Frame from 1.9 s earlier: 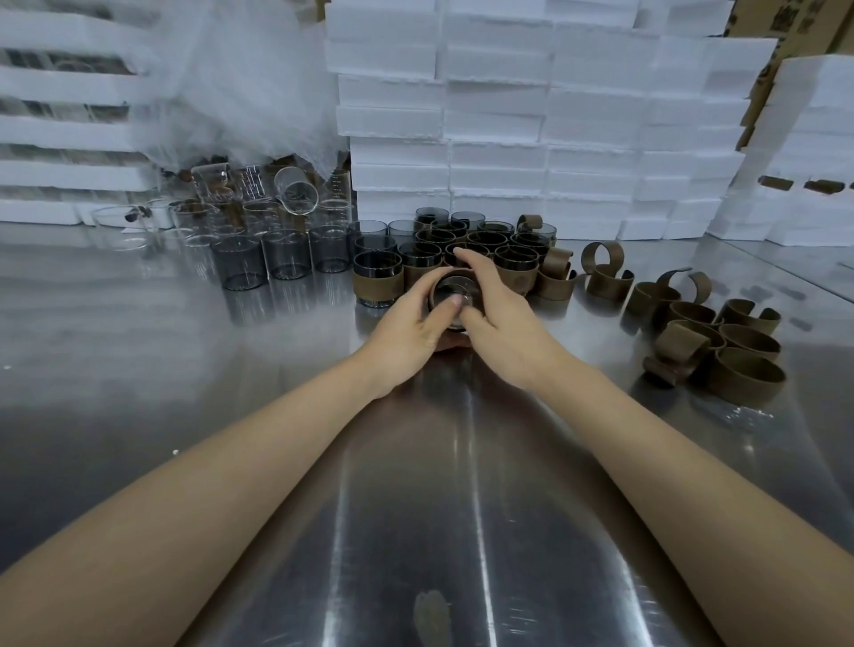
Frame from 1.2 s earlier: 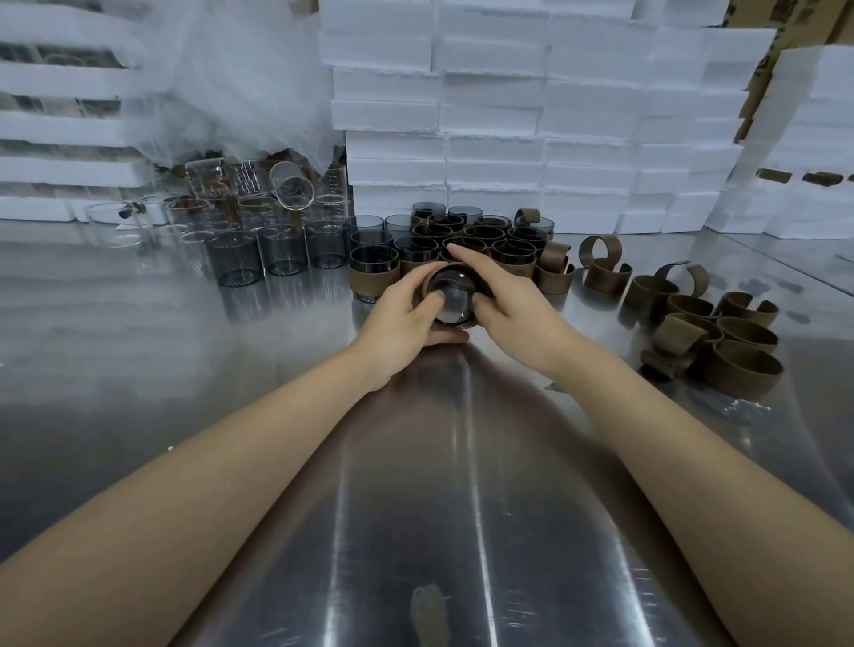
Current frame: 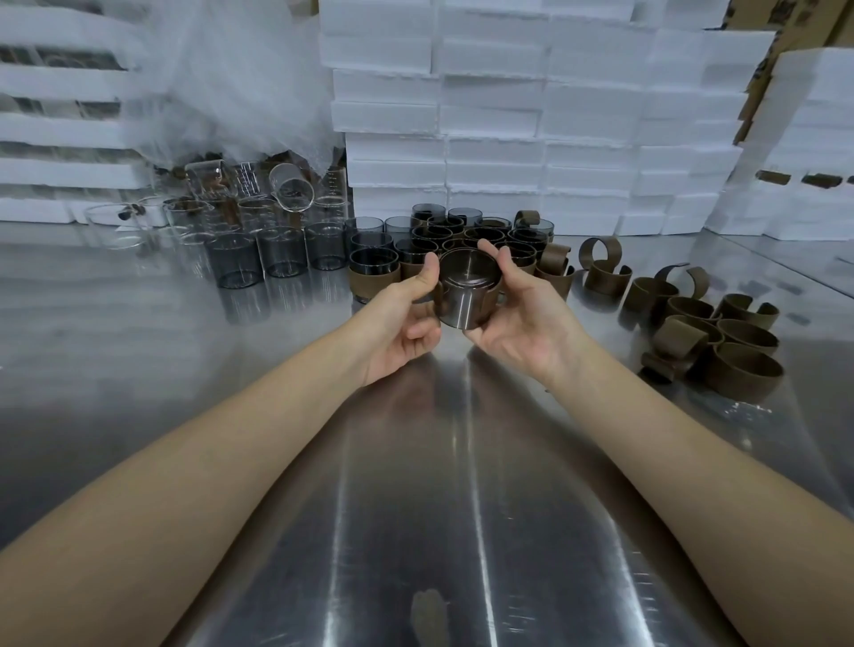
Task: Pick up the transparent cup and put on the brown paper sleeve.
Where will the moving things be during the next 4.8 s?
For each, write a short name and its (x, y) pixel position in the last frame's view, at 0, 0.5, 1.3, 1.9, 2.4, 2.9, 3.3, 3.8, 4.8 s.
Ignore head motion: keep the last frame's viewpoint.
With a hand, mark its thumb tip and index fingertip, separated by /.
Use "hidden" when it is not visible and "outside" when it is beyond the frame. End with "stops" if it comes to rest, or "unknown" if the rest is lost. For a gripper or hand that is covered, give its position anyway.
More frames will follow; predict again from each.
smoky transparent glass cup: (467, 288) (465, 285) (470, 283) (462, 287) (460, 303) (456, 304) stops
brown paper sleeve: (468, 282) (467, 283) (469, 277) (462, 289) (458, 304) stops
left hand: (442, 251)/(454, 287) (435, 252)/(443, 287) (446, 314)/(440, 250) (442, 320)/(447, 258) (450, 339)/(455, 280) (430, 328)/(456, 287) (435, 332)/(452, 275) (443, 340)/(448, 286) (438, 336)/(448, 281)
right hand: (492, 248)/(473, 244) (490, 251)/(472, 240) (494, 269)/(480, 247) (494, 295)/(480, 252) (466, 293)/(463, 262) (465, 294)/(465, 283) (463, 294)/(462, 285) (485, 289)/(458, 279) (446, 286)/(449, 274)

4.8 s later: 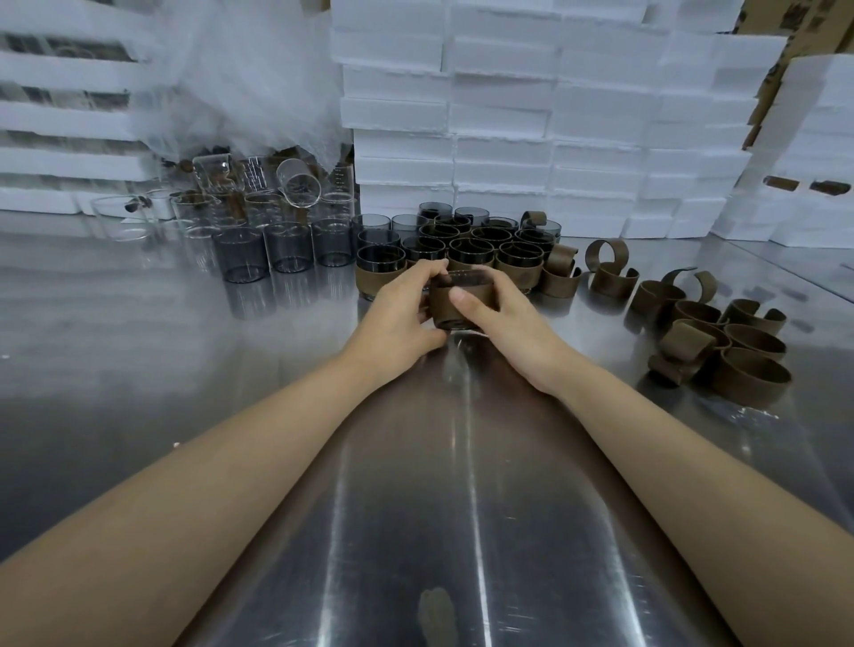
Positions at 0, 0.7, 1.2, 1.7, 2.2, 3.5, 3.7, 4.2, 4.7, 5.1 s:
smoky transparent glass cup: (462, 300) (462, 283) (462, 283) (462, 283) (462, 283) (464, 296) (478, 284) (454, 291) (443, 296) (441, 297)
brown paper sleeve: (460, 303) (461, 292) (461, 292) (461, 292) (461, 292) (462, 299) (475, 284) (452, 291) (442, 297) (439, 300)
smoky transparent glass cup: (290, 247) (290, 247) (290, 247) (290, 247) (291, 247) (371, 304) (416, 308) (404, 302) stops
left hand: (444, 335)/(455, 280) (308, 278)/(291, 267) (304, 258)/(265, 208) (310, 256)/(282, 217) (312, 247)/(298, 245) (373, 270)/(354, 285) (422, 282)/(393, 293) (457, 337)/(444, 273) (442, 343)/(436, 266) (439, 340)/(433, 272)
right hand: (454, 285)/(457, 273) (469, 336)/(442, 343) (436, 340)/(423, 317) (511, 308)/(481, 257) (499, 308)/(477, 294) (470, 286)/(482, 298) (488, 265)/(494, 288) (482, 312)/(457, 254) (475, 324)/(450, 269) (451, 335)/(447, 266)

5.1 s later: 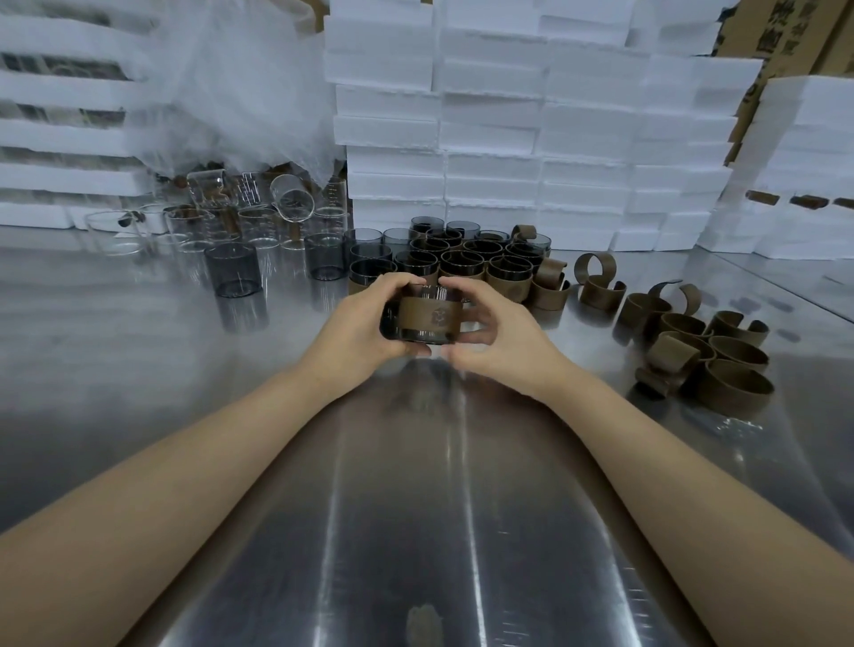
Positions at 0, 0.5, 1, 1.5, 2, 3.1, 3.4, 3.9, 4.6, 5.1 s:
smoky transparent glass cup: (430, 313) (463, 307) (458, 306) (451, 280) stops
brown paper sleeve: (430, 315) (461, 312) (453, 315) (454, 300) stops
smoky transparent glass cup: (391, 317) (395, 311) (392, 310) (410, 321) (445, 310) (428, 337) (434, 333) (452, 310) stops
left hand: (430, 354)/(424, 286) (417, 339)/(390, 289) (404, 333)/(385, 295) (433, 348)/(400, 301) (436, 345)/(450, 276) (446, 313)/(418, 305) (461, 352)/(431, 302) (424, 306)/(441, 279) (467, 334)/(437, 244) (436, 299)/(443, 268)
right hand: (441, 349)/(437, 281) (457, 345)/(470, 295) (455, 322)/(456, 342) (440, 361)/(433, 322) (432, 346)/(439, 277) (432, 374)/(414, 291) (436, 371)/(417, 295) (441, 354)/(436, 289) (461, 279)/(425, 319) (458, 282)/(423, 330)

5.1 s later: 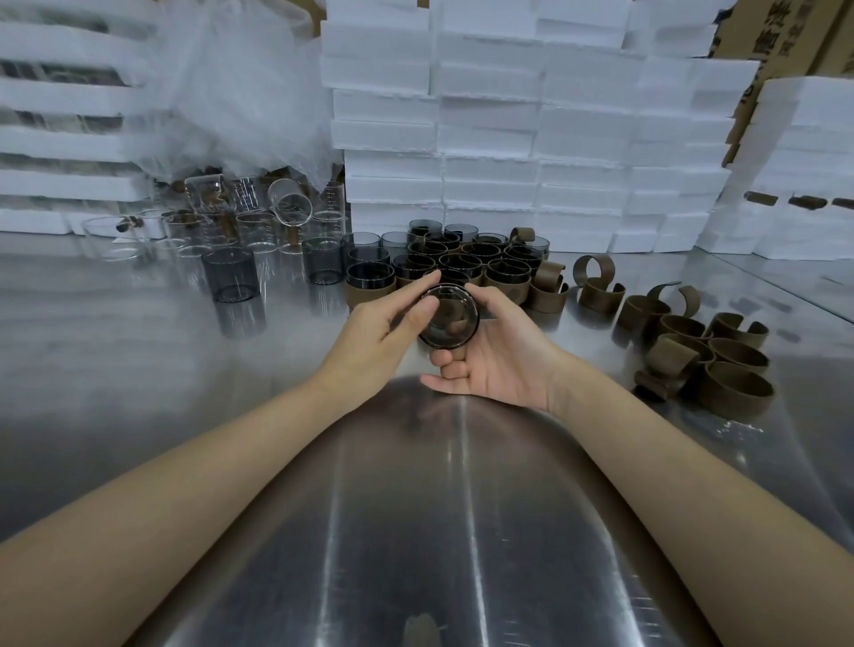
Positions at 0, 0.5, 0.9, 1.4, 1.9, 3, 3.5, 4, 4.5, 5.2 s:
smoky transparent glass cup: (447, 316) (435, 317) (430, 315) (424, 323) (418, 325) (422, 326) (462, 297) (438, 312) (440, 317) (420, 300)
left hand: (433, 303)/(440, 272) (450, 326)/(437, 287) (446, 324)/(437, 280) (421, 292)/(437, 285) (428, 291)/(426, 300) (409, 278)/(434, 292) (468, 343)/(483, 299) (470, 336)/(423, 248) (458, 326)/(454, 296) (446, 305)/(423, 301)
right hand: (456, 286)/(420, 335) (451, 283)/(413, 334) (448, 287)/(416, 333) (443, 294)/(415, 335) (436, 291)/(404, 339) (410, 337)/(408, 339) (448, 327)/(463, 310) (425, 350)/(453, 320) (452, 352)/(439, 264) (456, 289)/(429, 290)

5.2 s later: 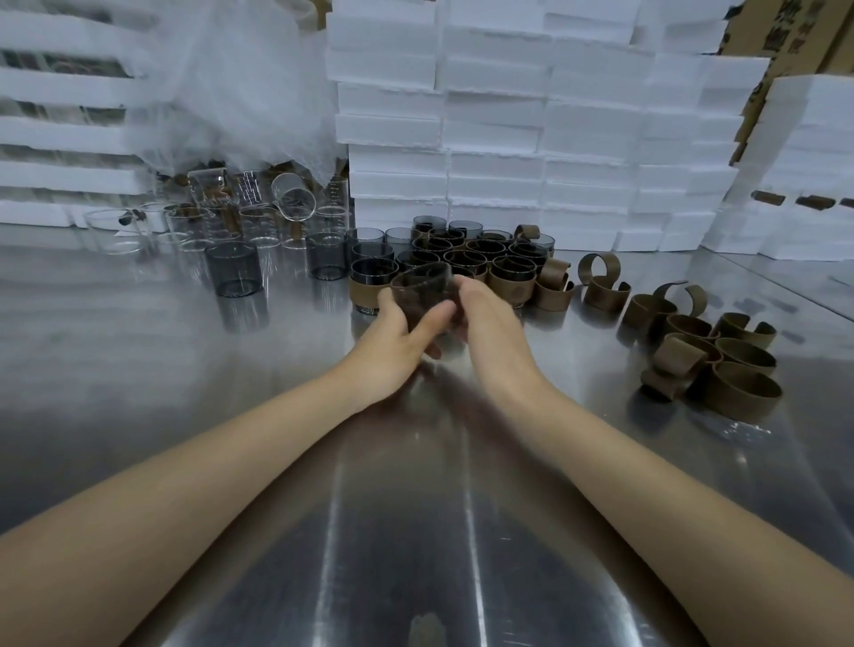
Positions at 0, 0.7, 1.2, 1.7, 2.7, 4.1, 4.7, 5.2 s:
smoky transparent glass cup: (426, 296) (427, 292) (461, 312) (437, 314) (426, 303) (438, 319) (441, 318) (448, 317)
brown paper sleeve: (674, 363) (674, 363) (674, 363) (674, 363) (678, 356) (495, 299) (451, 312) (454, 310)
left hand: (452, 301)/(428, 298) (411, 263)/(465, 295) (482, 329)/(485, 271) (472, 349)/(418, 243) (444, 308)/(422, 261) (435, 310)/(437, 282) (470, 340)/(448, 278) (444, 340)/(461, 289)
right hand: (462, 285)/(435, 286) (439, 280)/(416, 280) (444, 324)/(462, 298) (427, 349)/(452, 311) (591, 345)/(605, 320) (515, 290)/(526, 302) (473, 309)/(486, 343) (475, 316)/(495, 339)

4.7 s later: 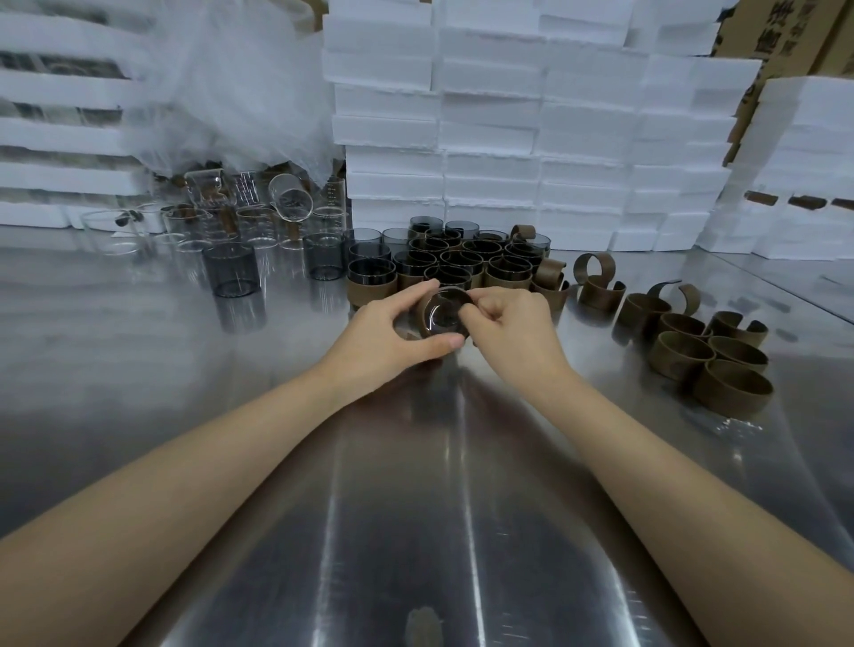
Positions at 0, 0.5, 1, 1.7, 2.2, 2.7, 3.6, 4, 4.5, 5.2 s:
smoky transparent glass cup: (438, 317) (444, 317) (441, 321) (446, 315) (460, 306) (460, 303) (440, 306) (441, 307) (497, 308) (497, 303)
brown paper sleeve: (447, 311) (449, 309) (444, 316) (443, 305) (462, 288) (460, 296) (441, 306) (442, 307) (496, 311) (490, 311)
left hand: (466, 339)/(444, 278) (441, 339)/(457, 289) (427, 349)/(445, 279) (433, 324)/(457, 286) (447, 294)/(462, 305) (443, 296)/(456, 310) (448, 344)/(438, 272) (445, 343)/(431, 272) (417, 325)/(431, 293) (292, 294)/(280, 278)
right hand: (469, 308)/(482, 342) (471, 315)/(491, 337) (473, 327)/(491, 329) (455, 295)/(439, 295) (485, 253)/(437, 272) (488, 263)/(460, 257) (470, 285)/(434, 293) (470, 285)/(433, 294) (467, 299)/(499, 272) (504, 311)/(511, 309)

